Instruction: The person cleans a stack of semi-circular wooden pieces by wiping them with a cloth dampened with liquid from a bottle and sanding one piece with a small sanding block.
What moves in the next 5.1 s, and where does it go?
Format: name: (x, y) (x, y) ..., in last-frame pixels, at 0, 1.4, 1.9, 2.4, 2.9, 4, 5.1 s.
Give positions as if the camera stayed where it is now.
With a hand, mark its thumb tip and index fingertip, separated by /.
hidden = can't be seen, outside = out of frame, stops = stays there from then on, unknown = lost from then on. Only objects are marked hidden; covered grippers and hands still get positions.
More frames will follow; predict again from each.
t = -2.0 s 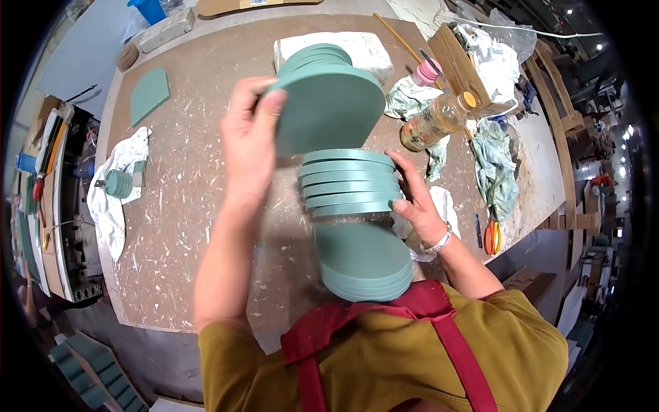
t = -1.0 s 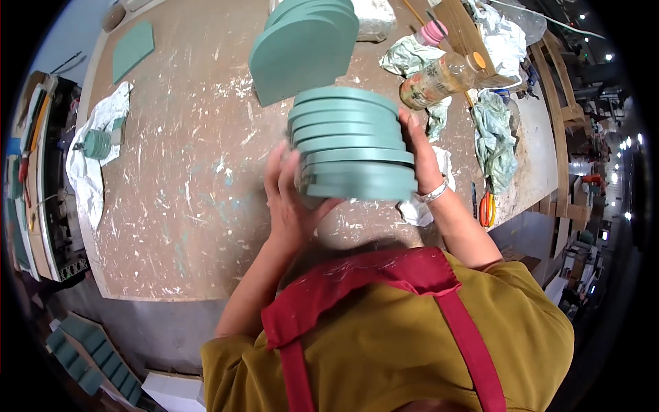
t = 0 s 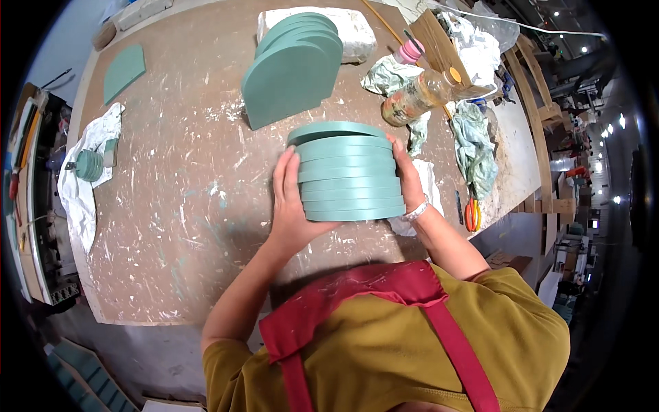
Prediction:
stack of green arched wooden pieces: (348, 175) (342, 182) (351, 190) stops
white cloth: (420, 198) (420, 198) (420, 198) (447, 203) (521, 175) (502, 203) (447, 81)
plastic bottle with orange cap: (419, 97) (419, 97) (419, 97) (419, 97) (419, 97) (419, 97) (417, 110)
left hand: (341, 216)/(291, 153) (330, 235)/(281, 173) (286, 218)/(257, 147) (444, 212)/(448, 174) (498, 160)/(487, 160) (477, 162)/(463, 157) (410, 111)/(413, 97)
right hand: (399, 138)/(370, 136) (394, 149)/(378, 121) (428, 161)/(430, 133) (466, 195)/(459, 187) (538, 195)/(535, 180) (501, 193)/(496, 180) (443, 91)/(445, 67)

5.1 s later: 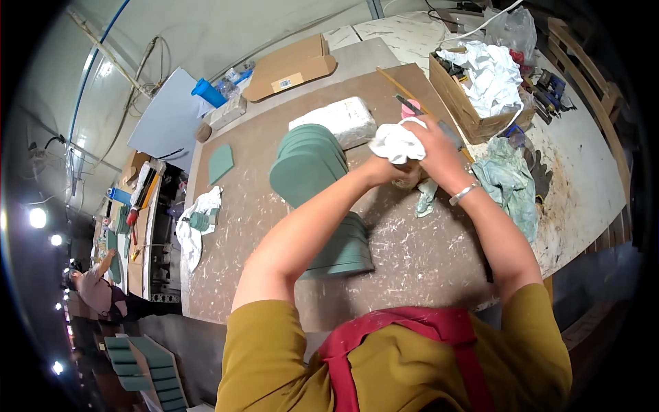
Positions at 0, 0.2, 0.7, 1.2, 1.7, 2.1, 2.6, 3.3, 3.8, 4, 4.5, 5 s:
stack of green arched wooden pieces: (340, 247) (340, 247) (340, 247) (340, 247) (340, 247) (340, 247) (340, 247) (340, 247) (340, 247) (325, 251) (322, 257) (328, 246)
white cloth: (397, 142) (460, 147) (440, 196) (436, 205) (440, 208) (441, 213) (435, 212) (428, 202) (415, 204) (306, 217) (318, 227) (362, 228)
plastic bottle with orange cap: (406, 173) (435, 158) (388, 179) (377, 198) (385, 199) (372, 197) (364, 186) (389, 160) stops
left hand: (404, 175)/(408, 159) (432, 173)/(430, 141) (387, 191)/(401, 169) (376, 207)/(394, 188) (384, 200)/(397, 188) (378, 201)/(387, 188) (366, 195)/(376, 178) (387, 177)/(392, 145) (305, 291)/(290, 223) (313, 279)/(298, 222) (316, 279)/(303, 222) (313, 281)/(292, 221)
right hand: (408, 149)/(401, 126) (463, 159)/(465, 134) (454, 190)/(441, 181) (450, 194)/(432, 186) (457, 194)/(435, 187) (459, 198)/(440, 190) (455, 196)/(436, 191) (447, 186)/(429, 181) (424, 199)/(415, 192) (317, 237)/(302, 213) (319, 249)/(317, 222) (356, 244)/(351, 231)

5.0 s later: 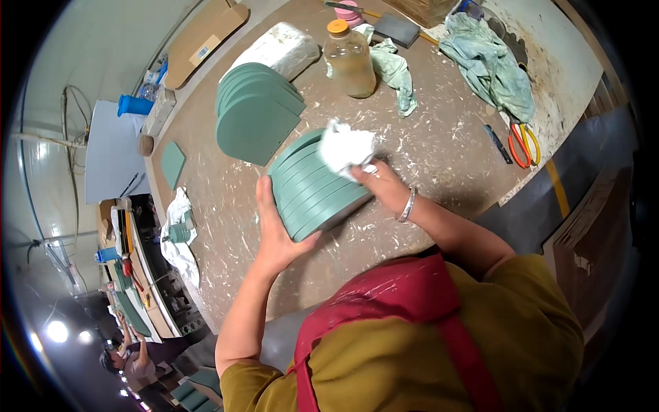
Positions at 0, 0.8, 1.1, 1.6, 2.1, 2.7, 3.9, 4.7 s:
stack of green arched wooden pieces: (317, 187) (313, 188) (316, 182) (318, 181) (318, 179) (319, 182) (321, 198) (326, 221)
white cloth: (347, 149) (347, 149) (373, 167) (358, 148) (369, 158) (364, 127) (272, 164) (288, 178)
left hand: (319, 236)/(264, 177) (314, 228)/(273, 165) (319, 224)/(261, 166) (329, 224)/(261, 175) (330, 223)/(263, 173) (330, 225)/(266, 174) (328, 228)/(268, 176) (320, 243)/(268, 183)
right hand: (349, 171)/(336, 159) (350, 166)/(340, 161) (373, 175)/(365, 170) (356, 171)/(345, 161) (370, 165)/(363, 162) (363, 143)/(354, 135) (285, 177)/(266, 168) (316, 199)/(276, 192)

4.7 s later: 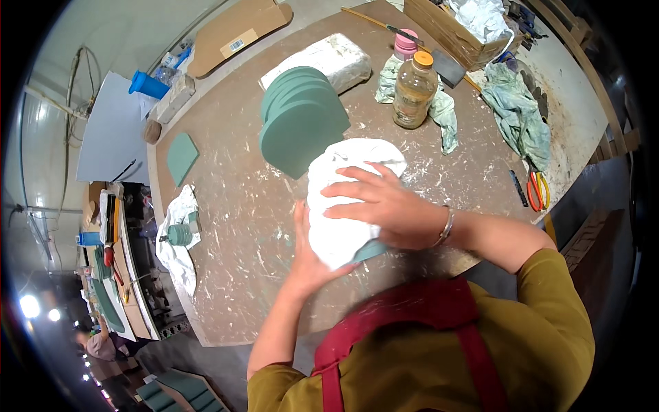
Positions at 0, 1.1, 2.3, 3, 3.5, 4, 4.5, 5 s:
stack of green arched wooden pieces: (362, 245) (317, 207) (348, 207) (354, 248) (364, 247) (374, 233) (390, 244) (372, 267)
green arched wooden piece: (297, 138) (297, 138) (297, 138) (283, 129) (235, 173) (273, 215) stops
green arched wooden piece: hidden hidden (317, 146) (328, 135) stops
white cloth: (348, 198) (356, 196) (379, 218) (397, 254) (400, 254) (406, 237) (425, 253) (398, 274)
left hand: (360, 267)/(312, 199) (298, 234)/(268, 189) (285, 164)/(281, 153) (266, 120)/(259, 121) (182, 175)/(185, 176) (232, 208)/(233, 208) (338, 221)/(355, 211) (317, 262)/(337, 253)
right hand: (372, 223)/(334, 212) (365, 255)/(341, 209) (378, 173)/(378, 171) (390, 218)/(378, 203) (394, 206)/(382, 200) (407, 186)/(397, 182) (420, 191)/(402, 203) (378, 221)/(375, 230)

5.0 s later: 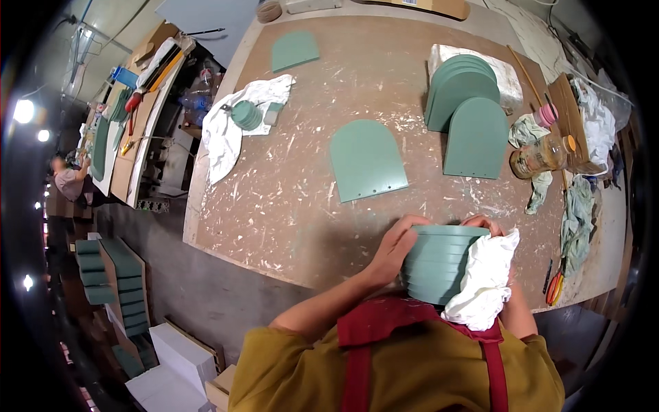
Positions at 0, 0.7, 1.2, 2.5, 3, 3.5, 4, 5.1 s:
stack of green arched wooden pieces: (441, 263) (427, 260) stops
green arched wooden piece: (367, 160) (367, 160) (367, 160) (370, 172) (352, 181) (348, 186) (331, 177) (342, 181)
small green-gray sanding block: (273, 113) (267, 116) (332, 127) (404, 137) (390, 117) (377, 127) (388, 120) (364, 132)
left hand: (413, 230)/(427, 233) (275, 128)/(261, 120) (317, 139)/(330, 132) (345, 153)/(334, 138) (319, 153)/(324, 143) (315, 153)/(319, 142) (295, 144)/(301, 133) (329, 152)/(332, 136)
right hand: (484, 227)/(467, 233) (371, 244)/(362, 242) (374, 157)/(366, 154) (406, 137)/(403, 134) (391, 130)/(395, 110) (382, 140)/(382, 117) (391, 135)/(393, 109) (371, 144)/(370, 118)

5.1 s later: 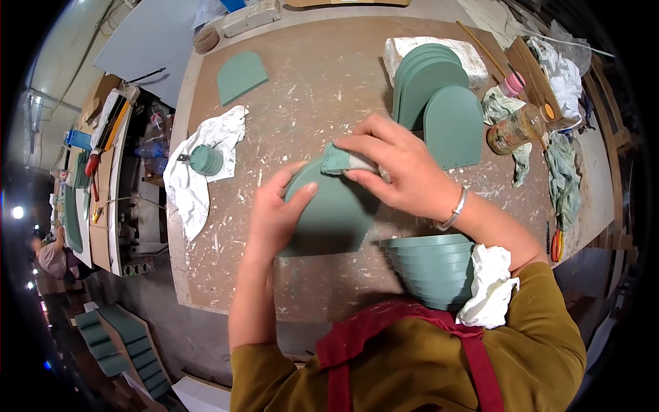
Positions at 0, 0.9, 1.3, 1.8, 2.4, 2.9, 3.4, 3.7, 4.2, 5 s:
green arched wooden piece: (327, 211) (297, 190) (323, 201) (286, 180) (338, 157) (359, 128) (342, 131) (359, 133) (353, 145) (397, 171)
small green-gray sanding block: (346, 161) (364, 153) (356, 140) (368, 161) (377, 144) (391, 130) (367, 139) (274, 144) (236, 165) (256, 164)
left hand: (309, 186)/(307, 167) (256, 173)/(257, 156) (289, 179)/(284, 160) (239, 170)/(239, 154) (301, 149)/(299, 137) (306, 152)/(304, 142) (367, 158)/(368, 146) (274, 156)/(285, 152) (225, 178)/(247, 175) (373, 171)/(364, 155)
right hand: (356, 172)/(348, 143) (369, 161)/(362, 138) (359, 154)/(353, 127) (368, 169)/(363, 149) (374, 150)/(366, 133) (378, 145)/(369, 126) (372, 150)/(360, 135) (383, 139)/(373, 128) (380, 142)/(368, 139) (429, 142)/(422, 131)

